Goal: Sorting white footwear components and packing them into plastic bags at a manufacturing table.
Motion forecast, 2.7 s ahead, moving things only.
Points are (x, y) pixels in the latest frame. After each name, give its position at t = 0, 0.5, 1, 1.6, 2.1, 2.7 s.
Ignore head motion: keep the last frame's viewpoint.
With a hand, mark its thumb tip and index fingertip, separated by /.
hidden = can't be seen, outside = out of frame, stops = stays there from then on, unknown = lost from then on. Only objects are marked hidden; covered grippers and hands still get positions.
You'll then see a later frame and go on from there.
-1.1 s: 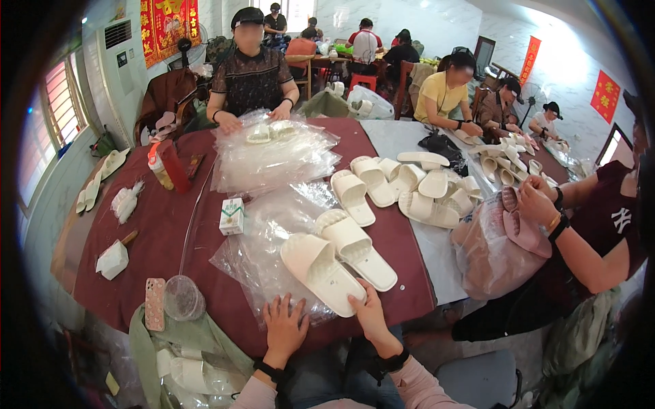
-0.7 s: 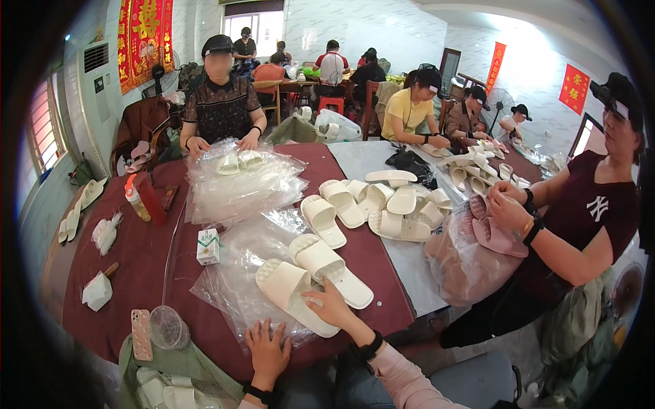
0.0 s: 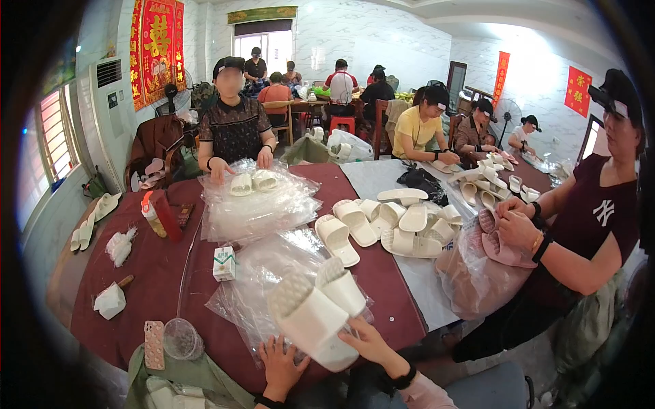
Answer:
pair of white slippers: (320, 310) (339, 369) (334, 382) (335, 378) (334, 380) (343, 369)
clear plastic bag: (271, 284) (271, 284) (295, 293) (292, 294) (299, 293) (306, 300)
left hand: (305, 357)/(295, 342) (296, 351)/(293, 340) (286, 344)/(286, 341) (296, 351)/(284, 342) stops
right hand: (340, 336)/(335, 315) (363, 392)/(350, 371) (364, 408)/(347, 391) (356, 400)/(343, 383) (354, 403)/(343, 386) (360, 393)/(352, 373)

